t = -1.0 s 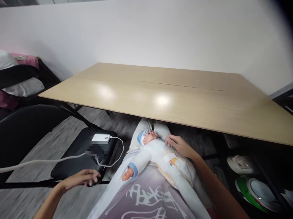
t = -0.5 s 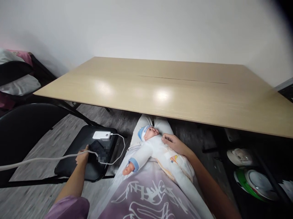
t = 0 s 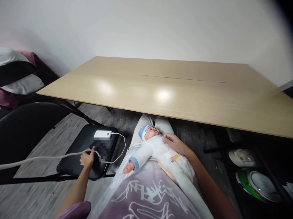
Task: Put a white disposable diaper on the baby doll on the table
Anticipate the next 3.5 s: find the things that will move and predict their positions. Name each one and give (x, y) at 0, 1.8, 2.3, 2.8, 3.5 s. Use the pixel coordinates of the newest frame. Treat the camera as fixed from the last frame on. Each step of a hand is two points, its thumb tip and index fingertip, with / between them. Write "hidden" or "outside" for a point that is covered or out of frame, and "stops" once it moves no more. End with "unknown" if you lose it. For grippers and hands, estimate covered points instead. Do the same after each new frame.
right hand: (163, 138)/(165, 143) (163, 136)/(165, 143) (164, 136)/(166, 142) (180, 146)/(177, 147) (185, 142)/(184, 145)

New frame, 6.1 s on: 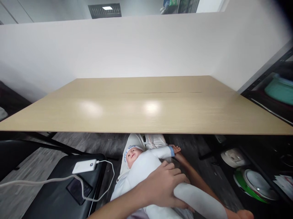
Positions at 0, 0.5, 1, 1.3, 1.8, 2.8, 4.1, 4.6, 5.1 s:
baby doll in white outfit: (150, 173) (149, 173) (145, 185) (160, 149) (159, 129) (150, 95) (149, 86) stops
white disposable diaper: hidden (155, 141) (155, 141) (155, 141) (155, 141) (155, 141) (155, 141) (159, 155) (167, 168)
left hand: (191, 210)/(189, 186) outside/(196, 195) (119, 194)/(111, 179) (131, 150)/(125, 136) (138, 128)/(135, 118) (135, 94)/(131, 91) (157, 108)/(160, 103) (155, 154)/(150, 152) (166, 166)/(163, 152)

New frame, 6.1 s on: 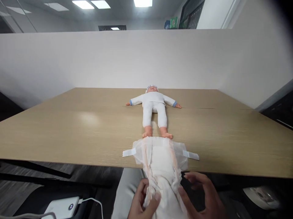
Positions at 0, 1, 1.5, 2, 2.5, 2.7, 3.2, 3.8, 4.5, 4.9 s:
baby doll in white outfit: (154, 100) (154, 100) (153, 100) (154, 99) (151, 94) (152, 96) (154, 99) (153, 100) (154, 108) (154, 108)
white disposable diaper: (161, 173) (162, 175) (160, 164) (157, 135) (155, 124) (155, 121) (155, 122) (155, 122) (154, 117) (154, 104)
left hand: (159, 191)/(158, 186) (146, 128)/(165, 125) (165, 118)/(172, 115) (165, 89)/(166, 86) (166, 91)/(167, 88) (168, 97)/(170, 93) (150, 117)/(154, 111) (139, 127)/(149, 122) (146, 118)/(148, 117) (151, 93)/(149, 93)

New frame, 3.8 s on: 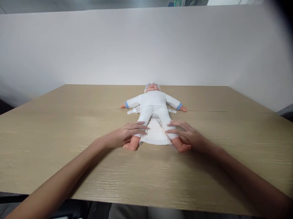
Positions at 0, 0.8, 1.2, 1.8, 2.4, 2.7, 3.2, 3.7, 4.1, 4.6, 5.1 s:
baby doll in white outfit: (154, 103) (155, 113) stops
white disposable diaper: (155, 131) (155, 125) (155, 108) (155, 119) (156, 125) (156, 126) (155, 128) (156, 124) (154, 125) stops
left hand: (135, 139)/(148, 134) (144, 128)/(147, 127) (151, 95)/(149, 95) (150, 101)/(146, 111) (161, 107)/(161, 106) (173, 120)/(168, 112) (171, 122)/(167, 112) (156, 112)/(155, 105) (133, 122)/(127, 122) (132, 113)/(125, 120) (147, 107)/(145, 108)
right hand: (177, 135)/(167, 134) (169, 131)/(167, 132) (166, 98)/(164, 100) (163, 106)/(163, 110) (179, 124)/(182, 124) (177, 125)/(184, 128) (163, 110)/(169, 115) (169, 126)/(164, 112) (158, 114)/(157, 113) (145, 112)/(154, 113) (150, 106)/(156, 112)

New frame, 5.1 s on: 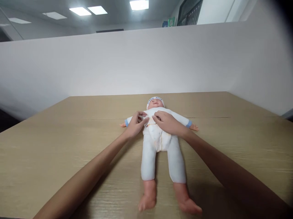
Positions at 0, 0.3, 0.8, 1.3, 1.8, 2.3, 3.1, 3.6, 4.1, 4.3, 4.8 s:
baby doll in white outfit: (158, 123) (158, 123) (158, 123) (158, 123) (158, 123) (158, 123) (158, 123) (158, 123) (157, 122) (161, 127) outside
left hand: (151, 117)/(148, 118) (151, 118)/(147, 123) (151, 135)/(150, 137) (160, 149)/(151, 150) (158, 148)/(154, 148) (158, 149)/(151, 145) (158, 143)/(155, 145) (153, 141)/(149, 139) (143, 124)/(139, 115) (143, 128)/(139, 123) outside
right hand: (154, 115)/(160, 122) (153, 115)/(161, 121) (158, 130)/(159, 129) (167, 150)/(173, 154) (167, 156)/(165, 151) (166, 152)/(170, 147) (168, 147)/(171, 150) (175, 143)/(176, 144) (175, 122)/(179, 114) (178, 123)/(179, 120) outside

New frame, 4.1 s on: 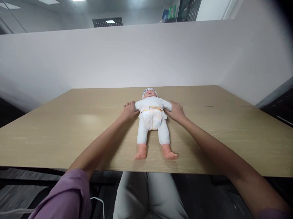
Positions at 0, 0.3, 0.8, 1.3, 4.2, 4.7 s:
baby doll in white outfit: (151, 109) (153, 112) outside outside outside outside
white disposable diaper: (152, 118) (155, 122) outside outside (159, 175) (159, 176)
left hand: (139, 111)/(136, 104) (139, 113)/(135, 109) outside outside outside outside
right hand: (166, 109)/(169, 103) (167, 109)/(168, 107) (200, 199)/(186, 181) outside/(174, 216) (174, 186)/(174, 182) unknown

